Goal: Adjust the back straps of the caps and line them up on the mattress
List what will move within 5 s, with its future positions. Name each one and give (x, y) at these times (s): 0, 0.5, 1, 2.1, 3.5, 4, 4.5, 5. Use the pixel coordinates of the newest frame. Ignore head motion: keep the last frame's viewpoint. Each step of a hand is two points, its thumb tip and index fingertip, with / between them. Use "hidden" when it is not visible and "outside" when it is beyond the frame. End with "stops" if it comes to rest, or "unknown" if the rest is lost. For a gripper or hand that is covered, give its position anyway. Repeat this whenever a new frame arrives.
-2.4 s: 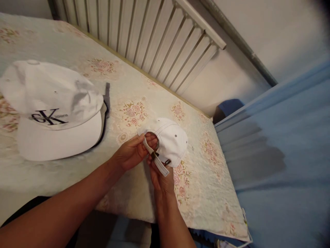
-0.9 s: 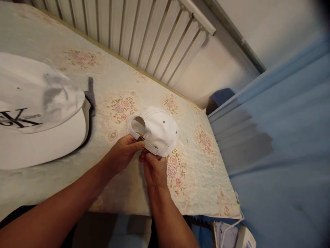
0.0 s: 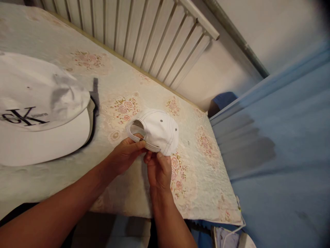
plain white baseball cap: (156, 131) (156, 131) (165, 136) (160, 139) (162, 141) (162, 141) (161, 140) (159, 140)
left hand: (147, 143)/(146, 148) (149, 146)/(149, 150) (152, 152)/(156, 157) (153, 156)/(150, 156) (153, 158)/(148, 159) (154, 153)/(149, 159) (151, 150)/(144, 158) (150, 153)/(143, 158)
right hand: (158, 151)/(155, 147) (167, 148)/(163, 144) (182, 149)/(184, 139) (163, 149)/(163, 147) (157, 161)/(158, 151) (154, 160)/(155, 145) (153, 156)/(156, 145) (152, 157)/(154, 146)

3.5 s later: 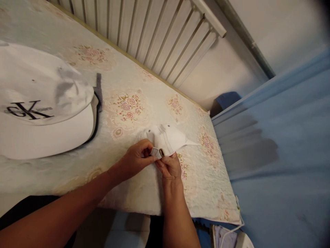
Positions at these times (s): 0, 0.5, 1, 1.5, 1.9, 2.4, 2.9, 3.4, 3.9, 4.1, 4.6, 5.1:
left hand: (156, 156)/(151, 157) (158, 151)/(152, 156) (154, 148)/(148, 155) (153, 151)/(146, 155) (154, 150)/(147, 152) (155, 149)/(147, 151) (153, 148)/(147, 151) (153, 149)/(147, 151) (148, 147)/(147, 149) (151, 150)/(150, 150) (142, 139)/(139, 139) (147, 148)/(146, 145)
right hand: (160, 159)/(161, 148) (157, 157)/(158, 143) (157, 154)/(159, 143) (155, 155)/(157, 143) (154, 154)/(157, 145) (154, 152)/(156, 146) (154, 152)/(155, 146) (153, 150)/(155, 146) (150, 149)/(153, 154) (152, 147)/(154, 154) (164, 145)/(165, 141) (164, 145)/(164, 146)

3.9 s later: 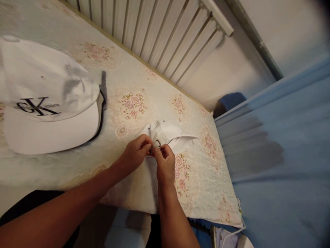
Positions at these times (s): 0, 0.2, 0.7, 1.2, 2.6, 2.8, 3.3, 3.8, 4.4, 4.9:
left hand: (152, 146)/(151, 148) (154, 149)/(154, 149) (145, 138)/(142, 137) (151, 147)/(150, 144) (145, 146)/(148, 145) stops
right hand: (154, 148)/(157, 154) (156, 146)/(157, 153) (168, 144)/(169, 141) (168, 144)/(168, 146) (155, 147)/(152, 149) (155, 147)/(151, 148) (153, 147)/(150, 148) (152, 148)/(149, 148) (155, 146)/(151, 147) (157, 145)/(154, 148)

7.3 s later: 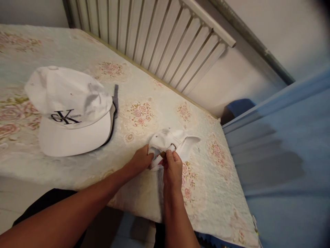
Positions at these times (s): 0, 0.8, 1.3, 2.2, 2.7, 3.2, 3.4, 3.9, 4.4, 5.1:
plain white baseball cap: (170, 143) (171, 143) (171, 143) (170, 143) (170, 146) (168, 165) (170, 170) (184, 185) (201, 203) (190, 206)
left hand: (152, 154)/(155, 152) (153, 154)/(155, 153) (152, 154)/(155, 154) (155, 149)/(154, 149) (154, 150)/(155, 150) (154, 174)/(155, 168) (154, 188)/(151, 179) outside/(175, 210) (194, 233)/(189, 230) (161, 208)/(171, 211)
right hand: (168, 150)/(164, 155) (168, 149)/(165, 154) (170, 149)/(167, 155) (169, 149)/(166, 151) (168, 154)/(165, 151) (166, 184)/(165, 179) (175, 188)/(175, 184) (197, 194)/(195, 189) (195, 224)/(191, 203) (206, 213)/(210, 200)

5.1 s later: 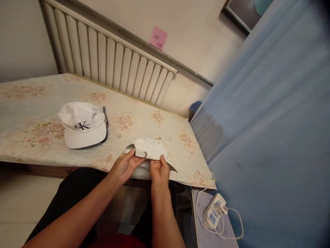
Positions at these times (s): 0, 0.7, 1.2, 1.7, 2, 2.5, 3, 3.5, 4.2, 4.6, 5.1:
plain white baseball cap: (150, 149) (146, 151) (148, 149) (146, 150) (145, 151) (149, 153) (145, 153) (138, 155) (145, 154) stops
left hand: (136, 149)/(139, 147) (135, 151)/(136, 141) (132, 149)/(134, 140) (136, 151)/(140, 143) (136, 152)/(138, 144) (130, 149)/(136, 143) (133, 150)/(134, 144) (140, 155)/(140, 145) (125, 150)/(132, 145) (132, 152)/(136, 146) (122, 146)/(130, 141)
right hand: (161, 154)/(162, 149) (164, 156)/(161, 149) (163, 154)/(164, 147) (160, 155)/(163, 148) (159, 156)/(162, 149) (160, 157)/(164, 151) (160, 154)/(159, 149) (145, 158)/(148, 151) (158, 157)/(161, 153) (158, 156)/(158, 151) (157, 157)/(157, 152)

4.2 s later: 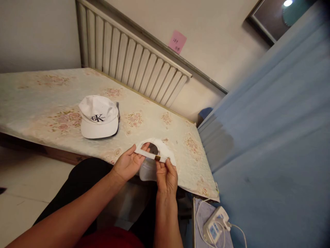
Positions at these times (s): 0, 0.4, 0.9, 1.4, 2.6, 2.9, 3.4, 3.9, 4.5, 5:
plain white baseball cap: (154, 153) (153, 152) (152, 152) (152, 150) (150, 150) (148, 152) (150, 151) (147, 150) stops
left hand: (135, 146)/(142, 143) (142, 149)/(146, 144) (133, 142)/(141, 138) (141, 145)/(145, 138) (137, 146)/(143, 140) (141, 148)/(146, 141) (137, 147)/(140, 137) (135, 147)/(138, 137) stops
right hand: (167, 158)/(169, 155) (167, 157)/(167, 152) (165, 158)/(166, 153) (169, 158)/(166, 151) (168, 157)/(170, 149) (161, 157)/(165, 148) (165, 158)/(169, 150) (159, 161)/(164, 155) (161, 160)/(156, 160) (154, 164)/(155, 163)

